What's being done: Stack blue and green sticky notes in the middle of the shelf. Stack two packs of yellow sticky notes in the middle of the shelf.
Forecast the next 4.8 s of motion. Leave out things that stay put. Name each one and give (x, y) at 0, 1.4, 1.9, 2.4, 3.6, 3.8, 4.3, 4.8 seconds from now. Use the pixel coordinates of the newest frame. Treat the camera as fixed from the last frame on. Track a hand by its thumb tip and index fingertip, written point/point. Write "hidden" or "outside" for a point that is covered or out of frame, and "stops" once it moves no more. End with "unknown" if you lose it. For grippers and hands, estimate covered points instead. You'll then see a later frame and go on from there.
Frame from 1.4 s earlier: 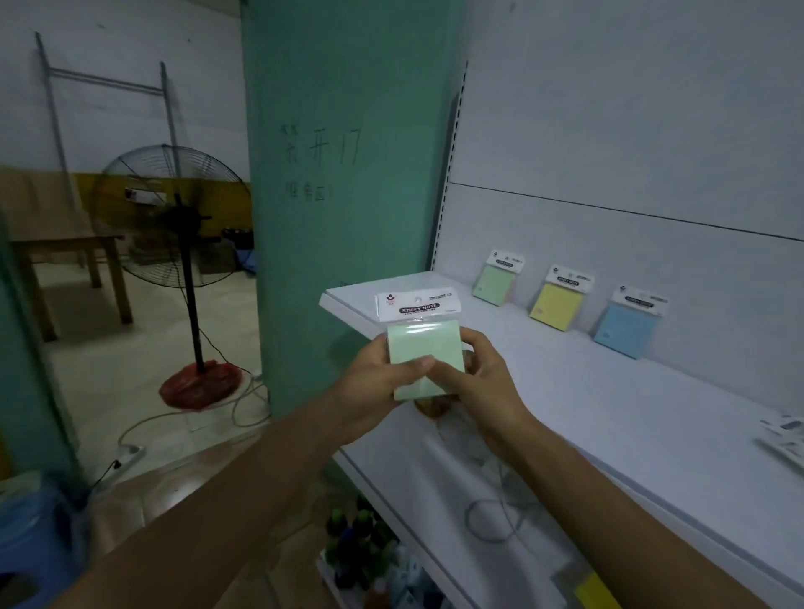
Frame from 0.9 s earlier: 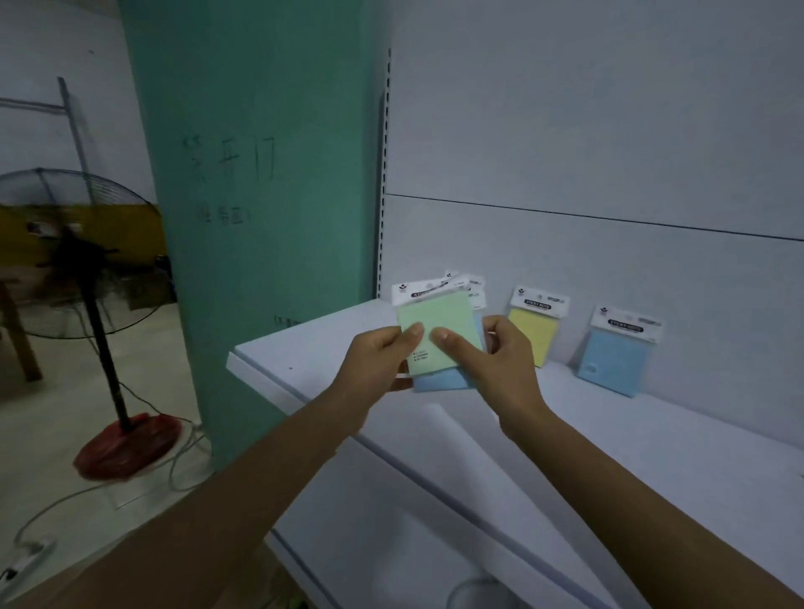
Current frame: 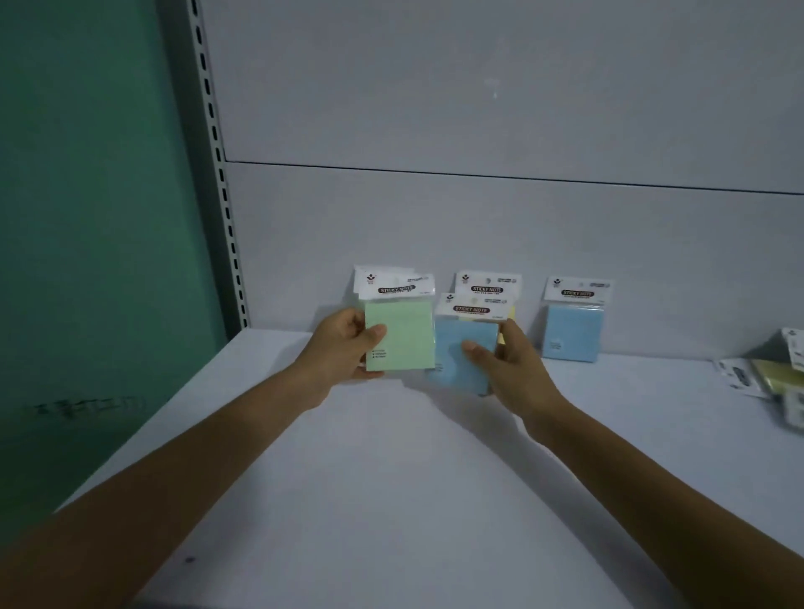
green sticky note pack: (398, 324) (388, 319) stops
blue sticky note pack: (467, 344) (462, 366) (574, 356) (577, 331) (579, 325) stops
left hand: (383, 326)/(383, 328) (383, 334)/(347, 283) (559, 351)/(528, 314) (592, 352)/(565, 322) (567, 338)/(539, 301) (587, 344)/(570, 310) (793, 456)/outside outside
right hand: (465, 339)/(474, 321) (460, 372)/(470, 349) (580, 364)/(596, 345) (586, 352)/(606, 319) (583, 352)/(610, 323) (612, 350)/(640, 336) outside outside

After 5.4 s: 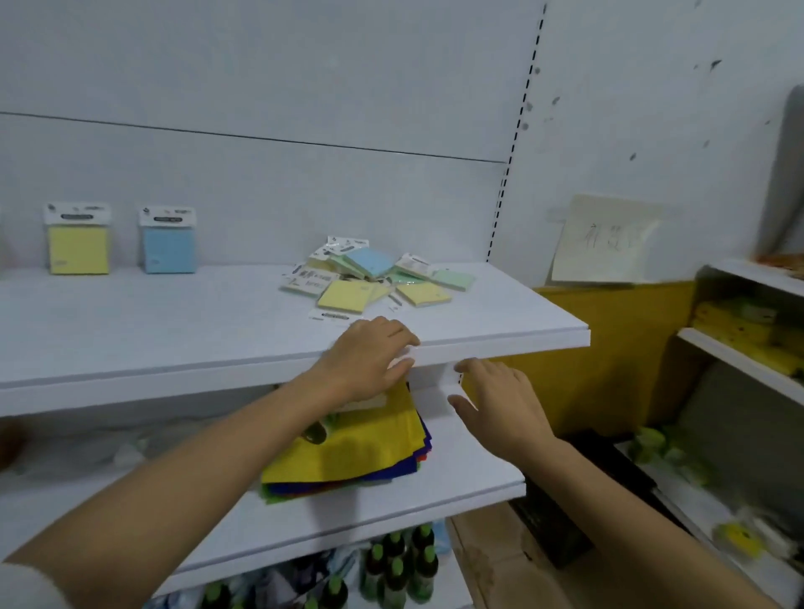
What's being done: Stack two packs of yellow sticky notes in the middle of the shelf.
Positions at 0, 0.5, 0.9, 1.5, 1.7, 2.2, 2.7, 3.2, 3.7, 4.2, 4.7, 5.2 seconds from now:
yellow sticky note pack: (344, 299) (344, 299) (372, 305) (372, 312) (385, 318) (341, 314) (217, 369) outside outside outside (45, 242) (64, 258)
yellow sticky note pack: (422, 294) (422, 294) (406, 294) (440, 294) (442, 289) (416, 285) (335, 329) (21, 465) outside outside (128, 269) (105, 220)
left hand: (414, 356)/(418, 338) (398, 300)/(392, 272) (399, 308)/(365, 274) (391, 287)/(368, 283) (400, 296)/(393, 294) (379, 308)/(365, 304) (266, 373)/(246, 379) outside outside outside (22, 243)/(25, 229) (42, 263)/(48, 251)
right hand: (447, 389)/(452, 360) (448, 301)/(446, 302) (410, 292)/(411, 284) (438, 278)/(439, 278) (441, 270)/(446, 277) (431, 282)/(422, 268) (351, 319)/(335, 302) (53, 458)/(29, 435) outside outside (135, 272)/(131, 264) (106, 251)/(110, 244)

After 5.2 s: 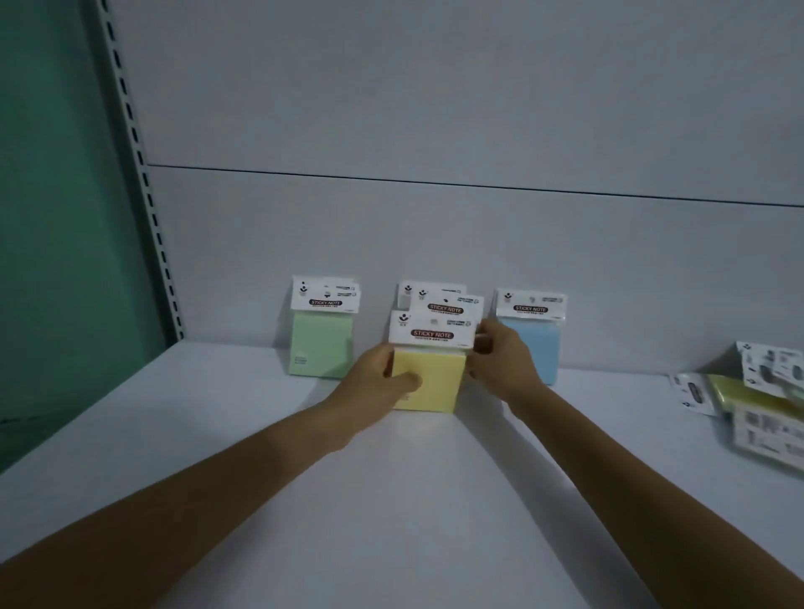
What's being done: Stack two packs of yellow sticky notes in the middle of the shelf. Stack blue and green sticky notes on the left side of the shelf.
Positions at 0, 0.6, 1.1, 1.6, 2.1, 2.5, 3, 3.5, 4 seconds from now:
yellow sticky note pack: (428, 364) (433, 339) stops
left hand: (417, 375)/(425, 360) (427, 351)/(403, 310) (443, 359)/(423, 328) (435, 358)/(426, 327) (425, 350)/(413, 305) (430, 358)/(429, 324) (602, 423)/(604, 371) outside outside
right hand: (465, 354)/(465, 342) (440, 367)/(447, 332) (430, 370)/(450, 333) (425, 367)/(455, 345) (424, 363)/(457, 344) (427, 361)/(457, 337) (634, 485)/(660, 427) outside outside

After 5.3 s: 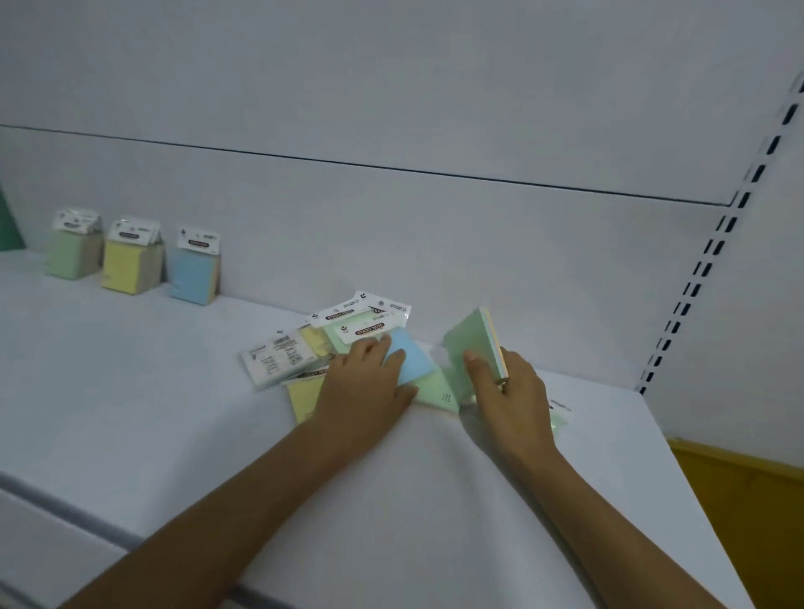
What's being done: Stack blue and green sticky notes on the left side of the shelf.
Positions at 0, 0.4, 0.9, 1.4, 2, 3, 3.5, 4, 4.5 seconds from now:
blue sticky note pack: (402, 353) (441, 397) (435, 384) (401, 340) outside outside outside outside outside
green sticky note pack: (475, 352) (484, 346) (480, 345) (458, 347) outside outside outside (37, 260) (48, 244)
left hand: (411, 379)/(403, 346) (445, 403)/(434, 358) (439, 388)/(380, 319) (411, 358)/(405, 343) outside outside outside outside outside
right hand: (472, 354)/(472, 377) (488, 355)/(491, 351) (490, 356)/(523, 337) (449, 362)/(475, 341) outside/(17, 421) outside outside (48, 270)/(55, 260) (60, 247)/(82, 250)

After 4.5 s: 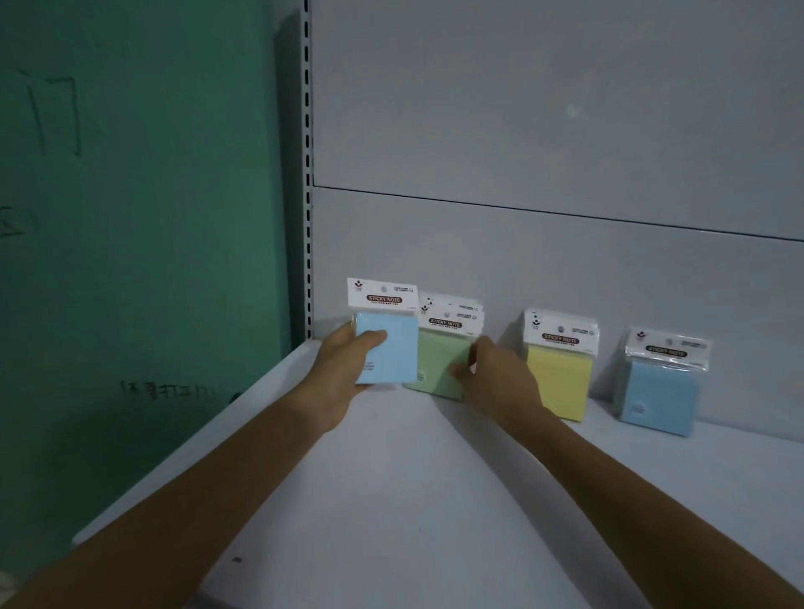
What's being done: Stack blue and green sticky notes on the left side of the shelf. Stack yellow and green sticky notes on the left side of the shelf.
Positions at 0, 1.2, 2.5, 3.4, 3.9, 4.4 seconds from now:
blue sticky note pack: (384, 334) (679, 392) (661, 386) stops
left hand: (384, 332)/(388, 318) (698, 461)/(655, 402) (728, 472)/(704, 418) unknown
right hand: (458, 357)/(475, 357) (693, 406)/(711, 390) (758, 466)/(775, 450) unknown

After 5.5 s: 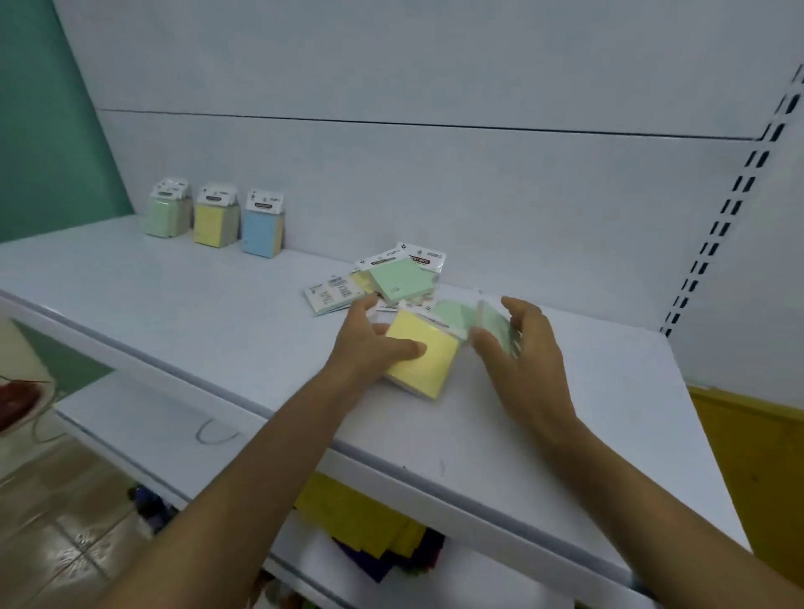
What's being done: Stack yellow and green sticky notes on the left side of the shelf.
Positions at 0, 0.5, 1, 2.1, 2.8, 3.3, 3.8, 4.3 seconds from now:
yellow sticky note pack: (420, 350) (389, 333) (396, 324) outside outside (160, 230) (212, 227) (230, 226)
green sticky note pack: (495, 326) (434, 334) (453, 313) outside outside (120, 195) (152, 209) (159, 211)
left hand: (424, 349)/(393, 310) (417, 345)/(419, 319) (385, 310)/(395, 293) outside outside (115, 200)/(120, 190) (149, 217)/(150, 207) (155, 220)/(148, 192)
right hand: (474, 326)/(502, 293) (428, 343)/(473, 282) (446, 325)/(443, 307) outside (7, 226)/(27, 219) (125, 211)/(149, 210) (199, 222)/(202, 219) (205, 227)/(226, 225)

